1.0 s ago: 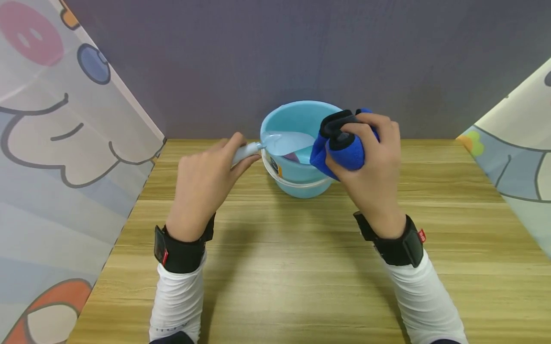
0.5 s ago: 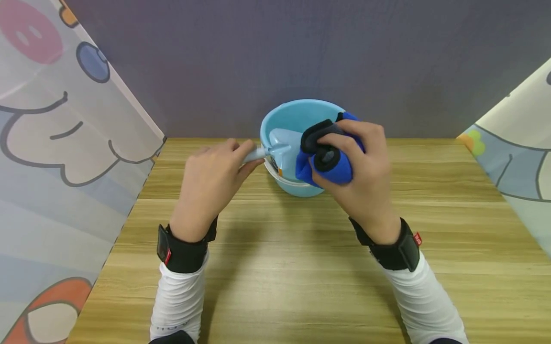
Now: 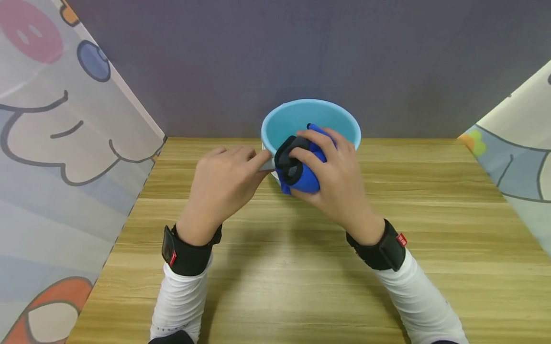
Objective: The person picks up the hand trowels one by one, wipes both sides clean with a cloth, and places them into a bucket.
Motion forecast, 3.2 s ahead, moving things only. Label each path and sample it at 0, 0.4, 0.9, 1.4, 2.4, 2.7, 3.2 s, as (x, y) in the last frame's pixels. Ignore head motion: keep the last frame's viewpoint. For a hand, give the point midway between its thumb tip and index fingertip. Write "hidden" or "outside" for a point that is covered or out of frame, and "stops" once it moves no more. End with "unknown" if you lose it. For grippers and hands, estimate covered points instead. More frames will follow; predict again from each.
blue and black cloth: (300, 161) (302, 162) (304, 161) (305, 161) (306, 170) (308, 170) (297, 158)
right hand: (288, 171) (291, 168) (294, 165) (293, 163) (302, 162) (304, 165) (278, 170)

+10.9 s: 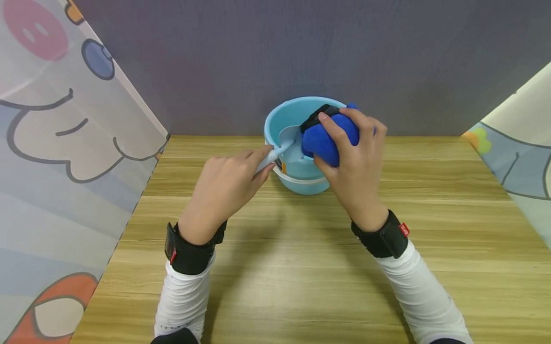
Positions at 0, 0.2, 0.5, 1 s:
blue and black cloth: (329, 136) (333, 133) (339, 130) (347, 127)
right hand: (319, 130) (324, 128) (331, 124) (339, 119)

